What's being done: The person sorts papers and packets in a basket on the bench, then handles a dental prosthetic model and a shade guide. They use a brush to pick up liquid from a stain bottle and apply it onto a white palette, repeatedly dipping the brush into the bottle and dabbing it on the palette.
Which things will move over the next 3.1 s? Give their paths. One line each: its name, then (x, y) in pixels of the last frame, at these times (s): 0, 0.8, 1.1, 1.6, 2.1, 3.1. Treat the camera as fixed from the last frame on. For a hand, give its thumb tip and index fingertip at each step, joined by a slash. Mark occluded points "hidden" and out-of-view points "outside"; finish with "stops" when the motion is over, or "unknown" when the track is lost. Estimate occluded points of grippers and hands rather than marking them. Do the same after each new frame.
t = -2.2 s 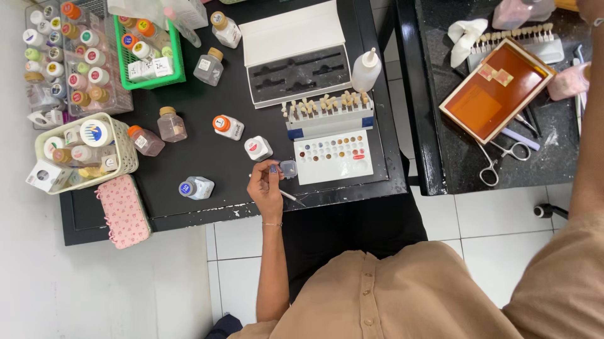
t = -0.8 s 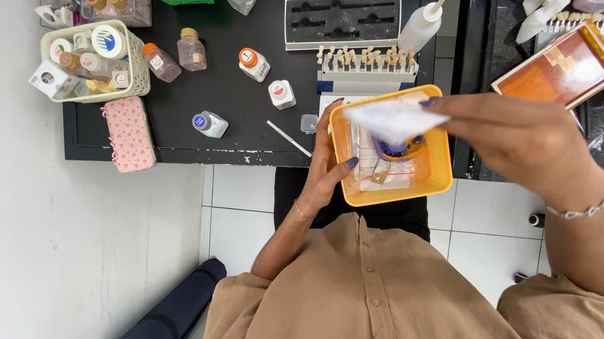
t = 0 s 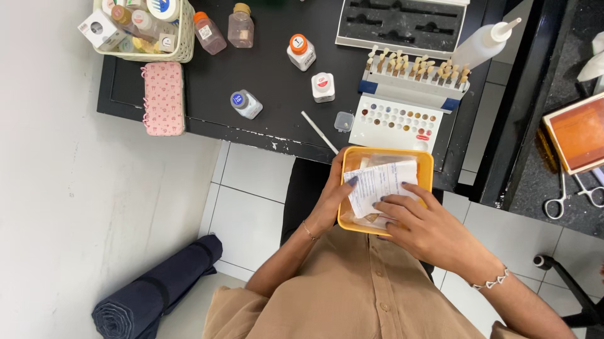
yellow plastic basket: (385, 191) (379, 198) (376, 186) (368, 175) (363, 180) (362, 179)
white handwritten paper slip: (381, 186) (388, 194) (385, 183) (377, 172) (357, 186) (361, 174)
flat case with orange lid: (580, 134) outside outside (555, 208) (400, 177) (435, 188)
left hand: (349, 180)/(353, 150) (361, 193)/(363, 152) (360, 187)/(356, 139) (352, 178)/(342, 133) (349, 180)/(342, 136) (352, 174)/(348, 129)
right hand: (397, 239)/(394, 231) (544, 158)/(548, 152) (568, 163)/(571, 165) (584, 274)/(596, 264) (450, 183)/(439, 170) (458, 192)/(455, 155)

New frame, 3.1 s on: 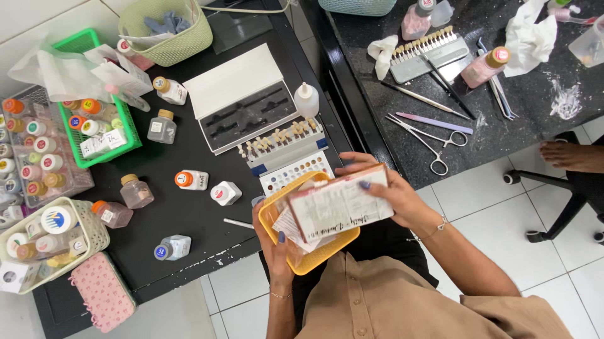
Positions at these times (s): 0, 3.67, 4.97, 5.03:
yellow plastic basket: (308, 224) outside hidden hidden
blue basket with pink papers: (357, 6) outside (345, 115) (354, 71)
left hand: (283, 233)/(263, 200) (267, 206)/(269, 202) (249, 169)/(231, 129) (214, 117)/(210, 95)
right hand: (362, 191)/(345, 165) outside (394, 163)/(365, 156) (395, 128)/(373, 119)

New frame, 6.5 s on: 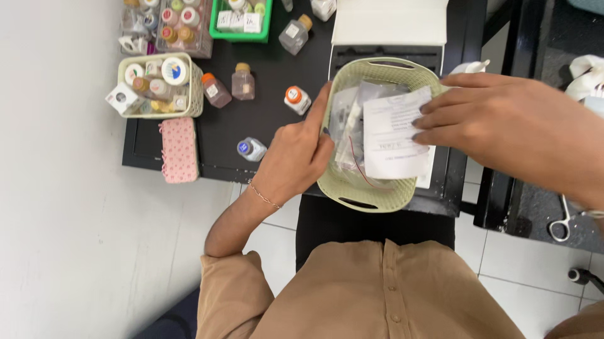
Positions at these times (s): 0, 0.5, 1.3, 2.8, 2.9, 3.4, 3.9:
pale green woven basket: (379, 135) (388, 189) (377, 230) (287, 168) stops
white printed paper form: (396, 134) (387, 143) (383, 186) (270, 133) stops
blue-grey dental model: hidden (391, 183) (377, 221) (397, 205) (398, 208) stops
left hand: (324, 138)/(324, 78) (334, 182)/(342, 125) (341, 222)/(341, 180) (376, 203)/(380, 178) (387, 203)/(395, 180) (384, 199)/(404, 185) (385, 196)/(400, 181)
right hand: (446, 137)/(414, 125) (440, 147)/(441, 140) (385, 256)/(374, 215) (391, 235)/(404, 190) (392, 238)/(407, 193) (397, 240)/(400, 197) (397, 239)/(393, 194)

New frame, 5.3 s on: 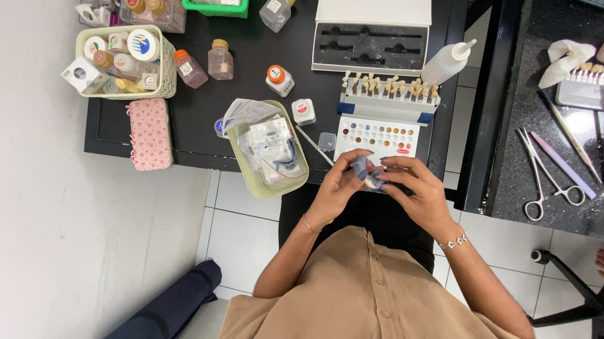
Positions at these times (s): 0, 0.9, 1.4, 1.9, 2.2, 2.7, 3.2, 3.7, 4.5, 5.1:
blue-grey dental model: (369, 174) (369, 176) (377, 171) (376, 173) (375, 177) (379, 177) (380, 180) (377, 184) (362, 171) (353, 159)
white squeeze bottle: (445, 63) (445, 63) (445, 63) (445, 63) (445, 63) (446, 62) (308, 37) (286, 44) (288, 49) (288, 49)
left hand: (363, 177)/(367, 156) (363, 179)/(367, 169) (365, 172)/(371, 160) (366, 184)/(376, 163) (363, 185)/(371, 167) (366, 184)/(375, 167) (370, 187)/(380, 173) (366, 189)/(377, 177) (348, 179)/(353, 166) (345, 167)/(345, 153)
right hand: (384, 189)/(382, 175) (377, 185)/(381, 164) (378, 178)/(386, 161) (383, 180)/(387, 163) (383, 183)/(385, 163) (438, 72)/(467, 41) (309, 46)/(312, 9) (278, 52)/(275, 1) (358, 159)/(343, 139) (364, 164)/(359, 150)

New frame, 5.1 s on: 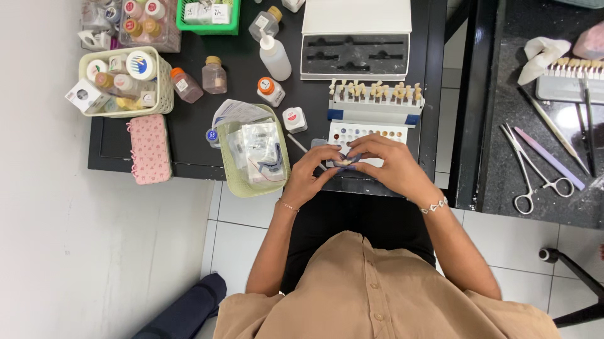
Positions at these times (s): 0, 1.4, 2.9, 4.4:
blue-grey dental model: (343, 162) (312, 111) (309, 117) (309, 117)
small white jar with red label: (294, 120) (285, 109) stops
left hand: (339, 171)/(338, 157) (313, 125)/(314, 112) (370, 170)/(381, 163) outside
right hand: (356, 167)/(350, 154) (363, 179)/(356, 163) (385, 201)/(377, 184) outside

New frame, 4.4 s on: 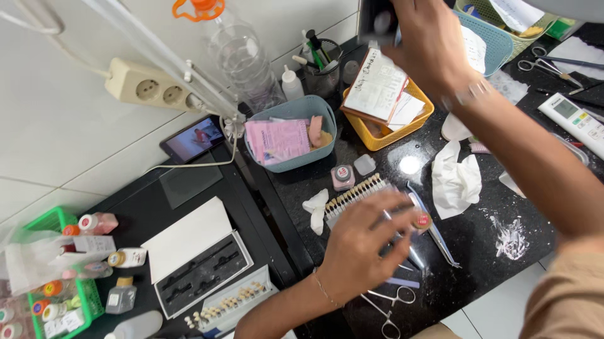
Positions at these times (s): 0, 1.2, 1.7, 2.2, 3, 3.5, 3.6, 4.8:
dark open carton: (379, 23) outside outside outside outside outside outside outside
dark bottle with red neck: (382, 22) outside outside outside outside (165, 304) (170, 300) (170, 301)
left hand: (410, 231)/(415, 208) outside outside outside outside outside outside outside
right hand: (381, 65)/(390, 13) outside outside outside outside (164, 306)/(163, 294) (169, 301)/(167, 291) outside

